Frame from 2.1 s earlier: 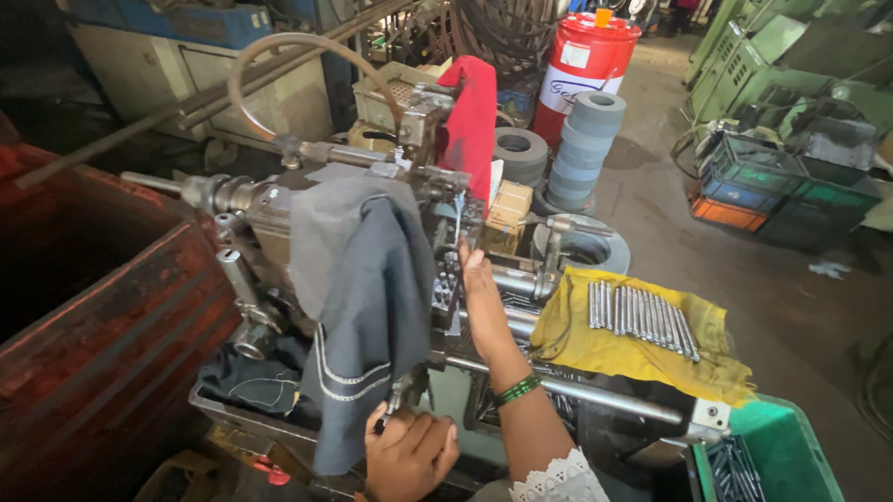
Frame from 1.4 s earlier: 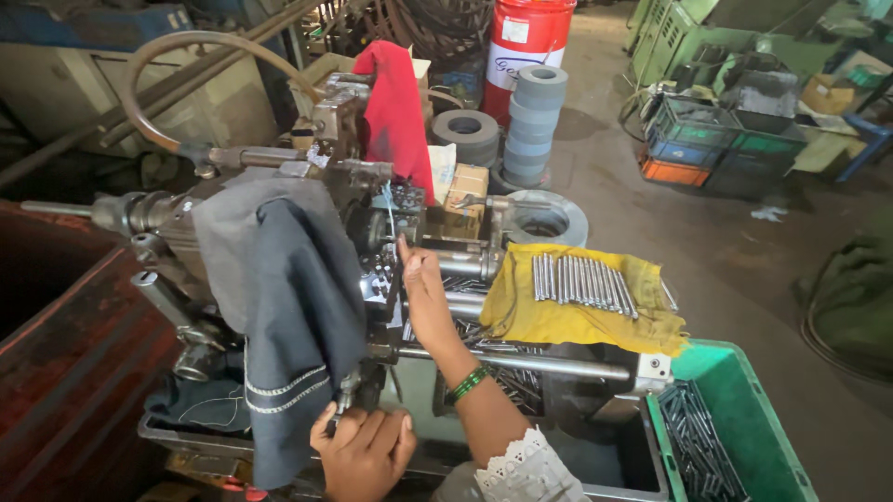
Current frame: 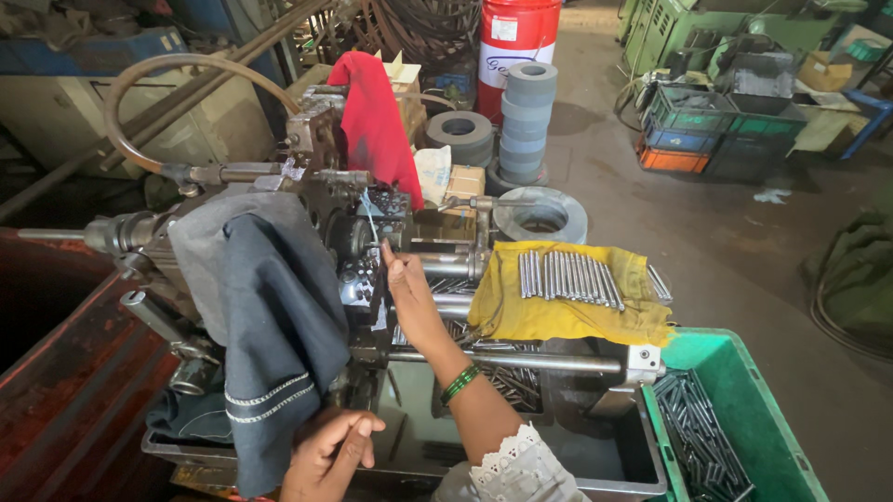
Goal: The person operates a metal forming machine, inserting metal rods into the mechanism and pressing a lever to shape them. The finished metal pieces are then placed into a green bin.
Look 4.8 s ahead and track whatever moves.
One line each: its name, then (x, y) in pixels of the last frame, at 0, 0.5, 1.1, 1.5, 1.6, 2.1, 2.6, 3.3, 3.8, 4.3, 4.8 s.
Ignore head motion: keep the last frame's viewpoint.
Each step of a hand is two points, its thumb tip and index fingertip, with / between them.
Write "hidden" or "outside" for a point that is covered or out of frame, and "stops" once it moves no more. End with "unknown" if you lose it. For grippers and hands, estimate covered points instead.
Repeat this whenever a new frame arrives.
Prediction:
left hand: (366, 426)/(377, 426) (367, 424)/(377, 423) (354, 426)/(373, 427) (338, 415)/(361, 416) (339, 416)/(361, 416) (365, 420)/(369, 405) (358, 409)/(362, 392) (337, 416)/(351, 429) (340, 417)/(350, 433) stops

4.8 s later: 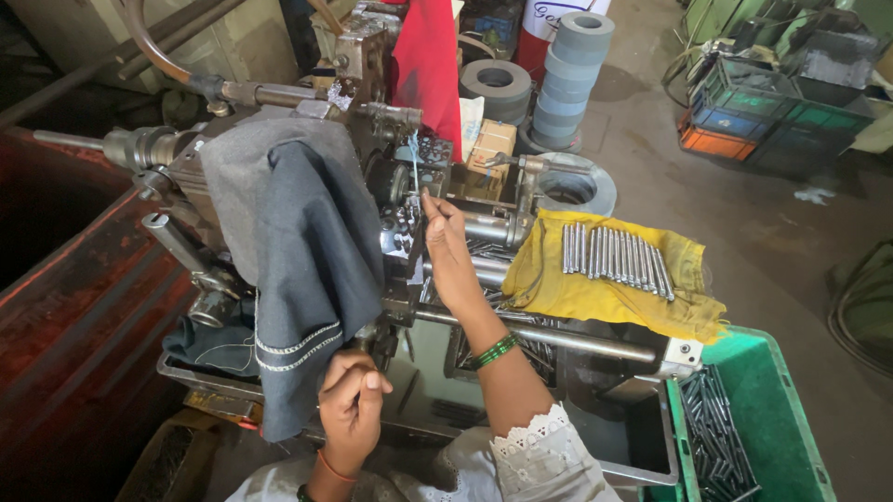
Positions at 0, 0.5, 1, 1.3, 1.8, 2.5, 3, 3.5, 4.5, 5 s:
black-handled machine lever: (364, 336) (364, 336) (363, 336) (363, 335) (363, 334) (343, 337) (339, 344) stops
left hand: (375, 373)/(382, 387) (376, 371)/(383, 386) (377, 370)/(381, 385) (376, 370)/(382, 384) (378, 369)/(381, 383) (354, 376)/(359, 383) (327, 374)/(321, 385) unknown
right hand: (437, 221)/(425, 195) (437, 221)/(424, 195) (444, 218)/(424, 195) (446, 217)/(423, 195) (445, 219)/(425, 196) (528, 287)/(536, 242) (712, 373)/(710, 370) (681, 379)/(685, 377) (697, 379)/(695, 373) (678, 391)/(682, 392)

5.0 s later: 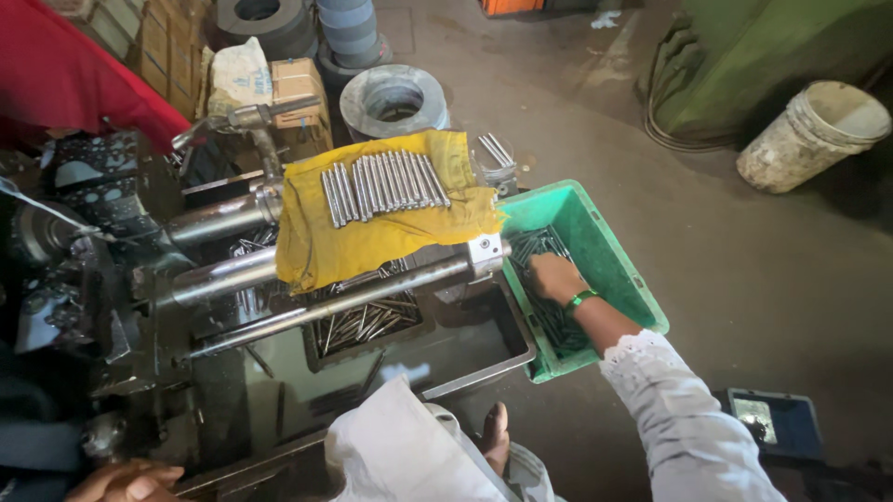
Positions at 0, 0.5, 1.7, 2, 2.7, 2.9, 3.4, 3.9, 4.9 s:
black-handled machine lever: (103, 439) (103, 439) (93, 448) (86, 451) (90, 453) (91, 454) (92, 455) (90, 454) (83, 455)
shiny metal rod: hidden hidden hidden (381, 193) (169, 190) (144, 217) (102, 220) (131, 214) (112, 218)
left hand: (167, 464)/(191, 455) (141, 451)/(149, 440) (165, 463)/(178, 468) (158, 466)/(170, 472) (159, 469)/(174, 476) (161, 473)/(175, 479) (162, 475)/(179, 479) (157, 477)/(177, 479) (152, 477)/(172, 480)
right hand: (532, 276)/(537, 275) (537, 278)/(533, 277) (384, 224)/(353, 191) (388, 202)/(373, 178) (182, 211)/(165, 187) (133, 221)/(118, 200) (101, 218)/(128, 230) (154, 198)/(160, 191) (141, 214)/(134, 207)

